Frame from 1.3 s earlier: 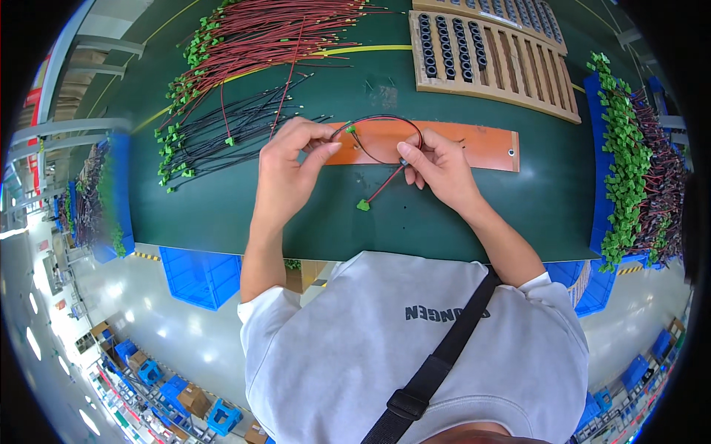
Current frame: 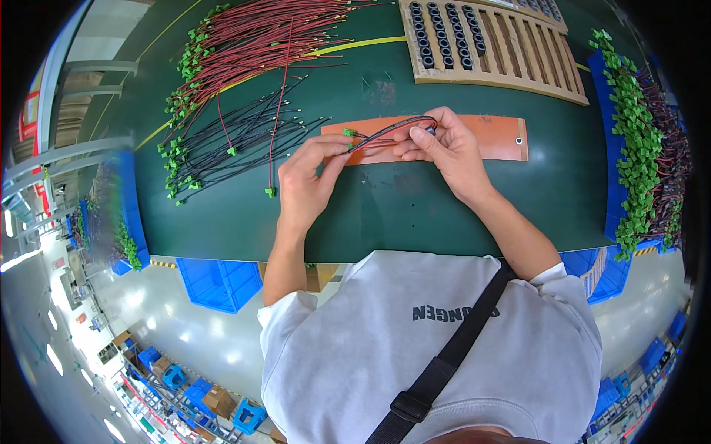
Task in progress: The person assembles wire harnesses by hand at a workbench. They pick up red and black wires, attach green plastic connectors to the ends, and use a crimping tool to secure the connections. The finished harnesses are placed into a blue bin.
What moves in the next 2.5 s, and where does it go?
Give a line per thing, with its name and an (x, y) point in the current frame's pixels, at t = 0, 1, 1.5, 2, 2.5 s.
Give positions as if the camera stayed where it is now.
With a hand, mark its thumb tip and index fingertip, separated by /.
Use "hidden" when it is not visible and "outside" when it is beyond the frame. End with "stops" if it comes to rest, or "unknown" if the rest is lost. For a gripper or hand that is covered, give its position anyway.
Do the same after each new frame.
red and black wire harness with green connectors and ferrite ring: (402, 123) (396, 122) (399, 103) (402, 110) (414, 135)
left hand: (344, 155)/(344, 148) (351, 161)/(349, 154) (388, 156)/(383, 149) (390, 162)/(384, 162) (403, 164)/(393, 172)

